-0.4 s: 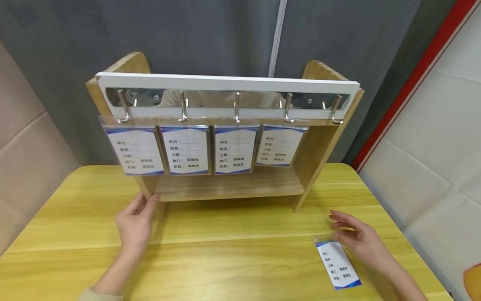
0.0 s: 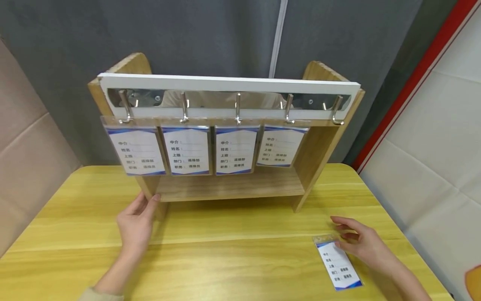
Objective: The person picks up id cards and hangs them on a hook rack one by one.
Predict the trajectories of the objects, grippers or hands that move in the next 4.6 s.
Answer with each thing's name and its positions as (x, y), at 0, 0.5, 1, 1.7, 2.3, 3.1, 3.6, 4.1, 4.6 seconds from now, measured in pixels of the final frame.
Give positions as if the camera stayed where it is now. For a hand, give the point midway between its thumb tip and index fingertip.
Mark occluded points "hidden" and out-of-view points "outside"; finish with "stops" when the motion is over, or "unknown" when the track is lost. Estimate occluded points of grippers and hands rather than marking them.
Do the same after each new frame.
blue and white ID card in clear sleeve: (337, 263) (337, 263) (338, 264) (336, 264) (338, 266) (331, 251) (327, 241) (326, 228) (327, 212)
right hand: (334, 233) (334, 239) (332, 241) (332, 245) (335, 246) (335, 229) (336, 222) (336, 211) (339, 194)

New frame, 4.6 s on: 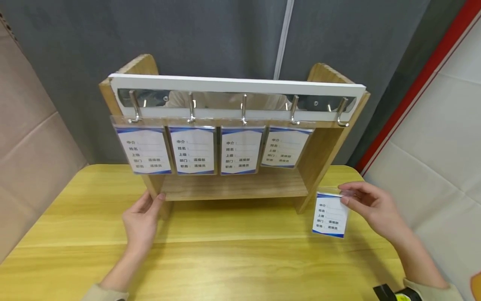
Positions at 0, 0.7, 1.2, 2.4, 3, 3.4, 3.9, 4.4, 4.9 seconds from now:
blue and white ID card in clear sleeve: (331, 213) (330, 196) (332, 177) (330, 153) (332, 153) (334, 155) (333, 156) (328, 153) (326, 150)
right hand: (343, 196) (347, 178) (351, 160) (361, 133) (359, 130) (359, 130) (354, 128) stops

